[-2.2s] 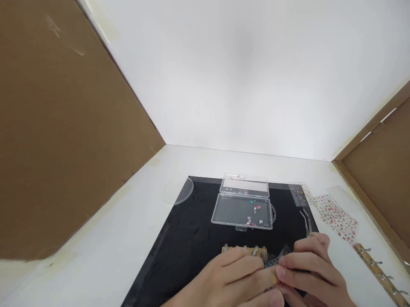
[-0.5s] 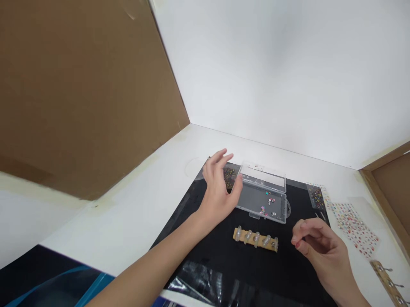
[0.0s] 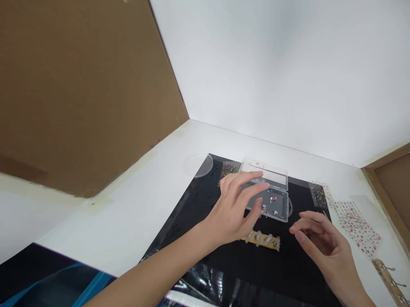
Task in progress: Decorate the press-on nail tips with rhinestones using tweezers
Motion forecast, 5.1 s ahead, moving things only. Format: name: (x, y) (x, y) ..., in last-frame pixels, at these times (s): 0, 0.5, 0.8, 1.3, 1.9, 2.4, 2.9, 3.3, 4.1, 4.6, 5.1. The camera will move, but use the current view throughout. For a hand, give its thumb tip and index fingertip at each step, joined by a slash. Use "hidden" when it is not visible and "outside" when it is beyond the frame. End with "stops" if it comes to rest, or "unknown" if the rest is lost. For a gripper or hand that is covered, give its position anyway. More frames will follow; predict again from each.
left hand: (255, 196)/(266, 188) (285, 239)/(287, 228) (291, 247)/(293, 238) (290, 243)/(290, 238) (287, 241)/(291, 235) (287, 241)/(290, 234) (285, 240)/(292, 236) (288, 245)/(283, 220) (276, 228)/(277, 213) (277, 229)/(276, 213) (276, 226)/(273, 212)
right hand: (296, 231)/(299, 217) (292, 233)/(295, 219) (288, 239)/(291, 224) (293, 235)/(291, 223) (288, 242)/(280, 242) (288, 241)/(280, 243) (287, 241)/(282, 250) (287, 229)/(285, 241) (278, 230)/(274, 237) (283, 237)/(275, 238) (284, 235)/(274, 237)

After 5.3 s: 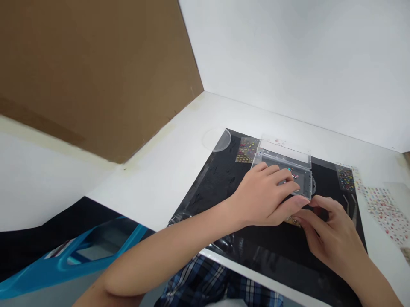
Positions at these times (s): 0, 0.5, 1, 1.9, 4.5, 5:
left hand: (310, 202)/(297, 191) (306, 200)/(296, 191) (307, 200)/(295, 191) (306, 199)/(294, 191) (321, 269)/(370, 240) unknown
right hand: (305, 213)/(296, 215) (307, 214)/(295, 213) (311, 220)/(299, 217) (308, 225)/(290, 215) (349, 279)/(349, 225) unknown

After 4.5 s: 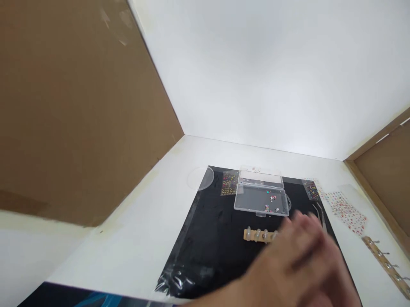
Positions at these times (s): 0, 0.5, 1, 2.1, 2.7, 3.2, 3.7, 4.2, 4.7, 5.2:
curved metal tweezers: (323, 223) (323, 223) (323, 223) (341, 222) (275, 185) (266, 192) (263, 196) stops

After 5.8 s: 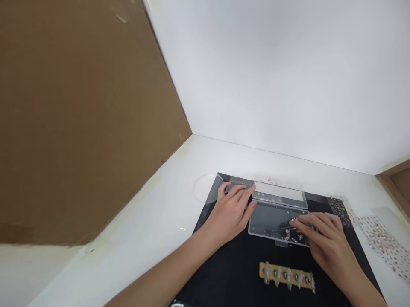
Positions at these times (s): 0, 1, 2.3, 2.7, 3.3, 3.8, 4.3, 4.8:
right hand: (308, 226)/(290, 224) (308, 227)/(290, 224) (307, 229)/(289, 224) (306, 231)/(289, 227) (306, 231)/(288, 221) (310, 233)/(290, 226) (319, 236)/(294, 228) (308, 229)/(286, 222)

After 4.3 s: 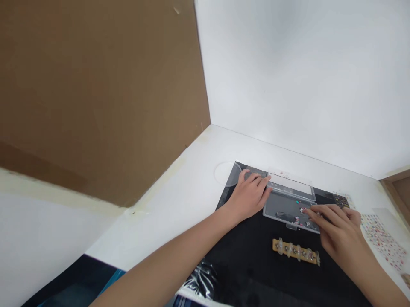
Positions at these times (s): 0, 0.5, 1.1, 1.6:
curved metal tweezers: (303, 216) (297, 208) stops
right hand: (324, 222)/(303, 213) (315, 216)/(296, 208) (317, 215)/(297, 207) (313, 211)/(297, 206)

